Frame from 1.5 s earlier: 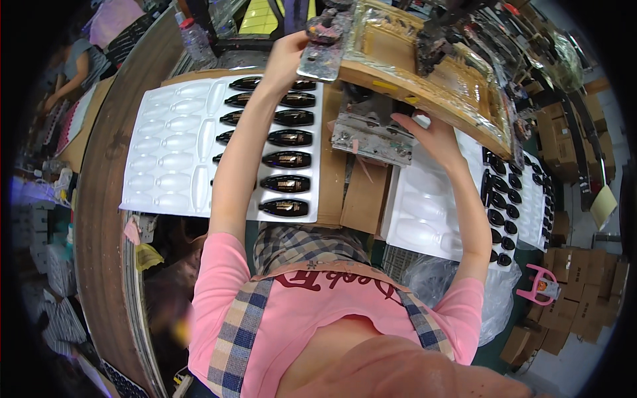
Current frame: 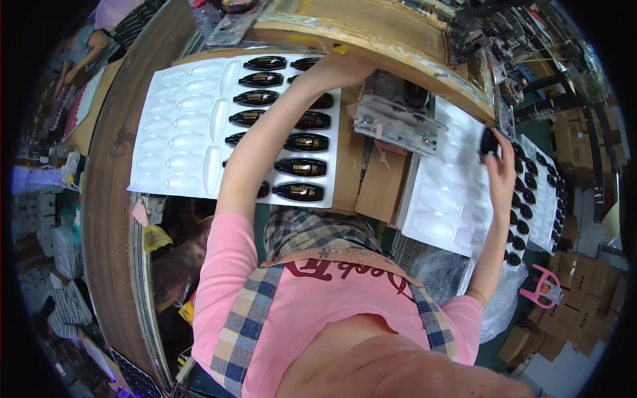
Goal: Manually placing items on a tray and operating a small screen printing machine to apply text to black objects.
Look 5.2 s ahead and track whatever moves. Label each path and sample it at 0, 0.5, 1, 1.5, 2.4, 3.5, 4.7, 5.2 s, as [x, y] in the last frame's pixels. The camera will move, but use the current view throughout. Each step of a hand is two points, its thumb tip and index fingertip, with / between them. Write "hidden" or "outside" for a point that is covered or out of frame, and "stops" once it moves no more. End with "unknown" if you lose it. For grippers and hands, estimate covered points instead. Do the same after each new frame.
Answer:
black oval plastic shell: [415, 95] [295, 47] [224, 70] [229, 74] stops
black oval plastic shell: [489, 143] hidden hidden hidden [412, 94] [219, 116] stops
left hand: [368, 60]/[372, 54] [267, 31]/[271, 27] [207, 78]/[210, 86] [217, 82]/[215, 92] [387, 34]/[389, 28] [217, 138]/[213, 136] [342, 54]/[344, 39] [327, 31]/[330, 28]
right hand: [489, 154]/[494, 139] [413, 115]/[422, 99] [494, 151]/[501, 138] [507, 154]/[516, 143] [504, 144]/[518, 137] [416, 112]/[428, 88] [503, 217]/[512, 204] [413, 108]/[422, 90]

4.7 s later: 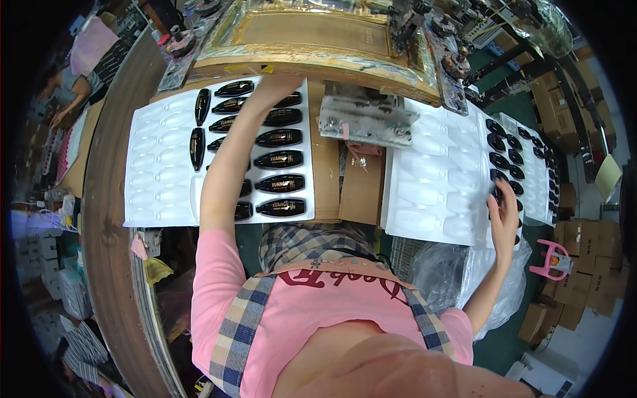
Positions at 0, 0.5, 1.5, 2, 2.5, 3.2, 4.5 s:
black oval plastic shell: hidden [301, 39] [197, 193] stops
black oval plastic shell: [497, 194] hidden hidden [371, 94] [254, 87] [178, 98] [170, 102]
black oval plastic shell: hidden hidden hidden [498, 176] [392, 97] hidden [212, 80]
left hand: [303, 67]/[303, 52] [284, 48]/[287, 44] [189, 210]/[194, 221] [272, 97]/[274, 93] [317, 29]/[319, 32] [164, 93]/[162, 104] [188, 72]/[191, 71]
right hand: [491, 198]/[498, 183] [378, 106]/[385, 87] [495, 205]/[508, 209] [498, 178]/[505, 164] [391, 109]/[403, 86] [488, 171]/[501, 163] [402, 121]/[412, 102]

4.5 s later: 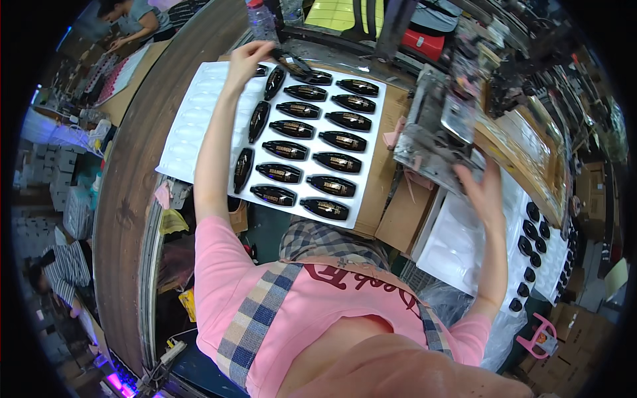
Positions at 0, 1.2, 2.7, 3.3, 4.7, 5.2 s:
black oval plastic shell: [293, 64] [242, 87] stops
black oval plastic shell: hidden [466, 141] [445, 134] [254, 95] [225, 122] [225, 122]
black oval plastic shell: hidden hidden [491, 160] hidden [444, 137] [305, 81]
black oval plastic shell: hidden hidden hidden hidden [514, 185] [449, 140]
left hand: [267, 47]/[270, 48] [417, 59]/[422, 57] [439, 82]/[441, 72] [232, 76]/[236, 82] [415, 88]/[417, 80] [279, 61]/[281, 60]
right hand: [463, 164]/[475, 148] [460, 151]/[472, 133] [483, 168]/[494, 154] [454, 145]/[461, 140] [502, 189]/[515, 172] [445, 160]/[460, 133]

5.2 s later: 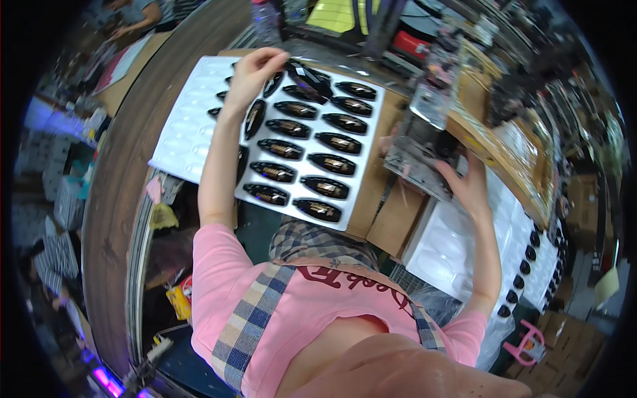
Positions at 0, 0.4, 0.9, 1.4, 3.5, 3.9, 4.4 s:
black oval plastic shell: [309, 80] [216, 131] stops
black oval plastic shell: [447, 147] [385, 143] [293, 145] [214, 154] stops
black oval plastic shell: [505, 310] hidden hidden hidden [507, 305] [514, 293] [467, 151]
left hand: [284, 58]/[286, 57] [198, 117]/[199, 126] [203, 114]/[201, 114] [208, 107]/[206, 109] [202, 123]/[195, 111] [371, 86]/[371, 78] [422, 56]/[431, 57]
right hand: [441, 166]/[457, 142] [529, 192]/[540, 188] [529, 201]/[539, 199] [529, 214]/[533, 212] [503, 300]/[509, 302] [513, 301]/[520, 297] [460, 163]/[471, 153]

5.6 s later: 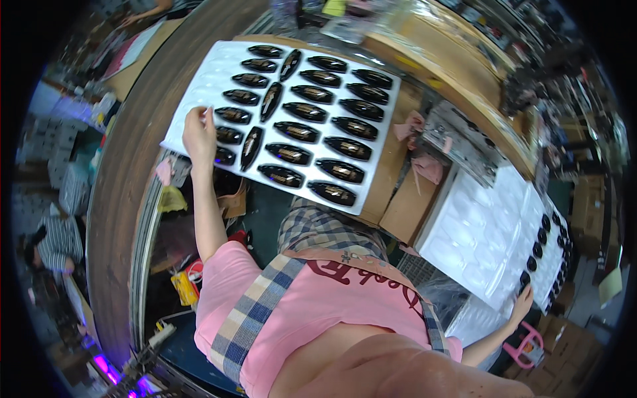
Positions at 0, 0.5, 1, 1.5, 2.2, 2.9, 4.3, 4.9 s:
black oval plastic shell: hidden [458, 127] [250, 46] [230, 49] stops
black oval plastic shell: [525, 280] [503, 162] hidden hidden [462, 137] [246, 44] [223, 62] [223, 62]
black oval plastic shell: hidden hidden hidden hidden [523, 202] [463, 136] hidden [210, 76]
left hand: [216, 108]/[210, 108] [456, 82]/[455, 81] [236, 29]/[237, 32] [216, 41]/[211, 47] [435, 86]/[438, 79] [229, 32]/[226, 29] [403, 42]/[407, 40] [196, 65]/[194, 75]
right hand: [527, 287]/[530, 287] [492, 166]/[503, 155] [501, 182]/[513, 171] [528, 273]/[532, 278] [518, 205]/[527, 197] [500, 177]/[513, 168] [461, 143]/[474, 132] [540, 231]/[544, 237]

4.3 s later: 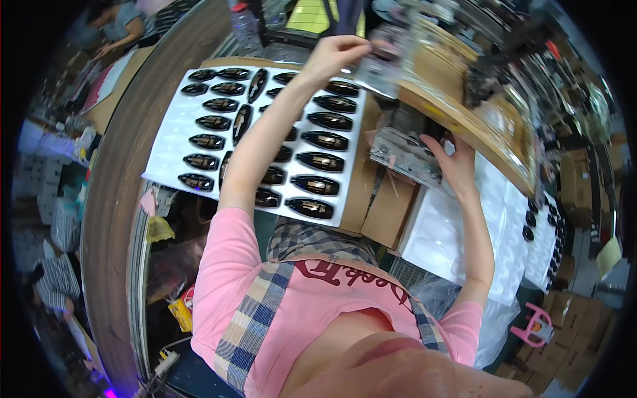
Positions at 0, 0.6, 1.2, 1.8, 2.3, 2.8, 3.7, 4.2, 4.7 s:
black oval plastic shell: [434, 130] hidden hidden hidden [182, 114] [182, 116] stops
black oval plastic shell: hidden hidden [526, 213] [429, 131] hidden hidden [344, 66] [179, 121] [166, 139]
black oval plastic shell: hidden hidden hidden [531, 214] [533, 213] [533, 212] [429, 132] hidden hidden
left hand: [363, 51]/[367, 48] [170, 94]/[169, 104] [292, 57]/[291, 48] [369, 49]/[369, 49] [168, 99]/[170, 105] [174, 98]/[170, 100] [335, 52]/[340, 47] [158, 115]/[159, 109] [147, 136]/[148, 130]
right hand: [431, 142]/[443, 128] [527, 214]/[532, 219] [520, 211]/[528, 207] [426, 142]/[436, 129] [520, 188]/[528, 186] [531, 218]/[536, 215] [417, 144]/[428, 128] [510, 179]/[520, 175] [525, 195]/[533, 196]

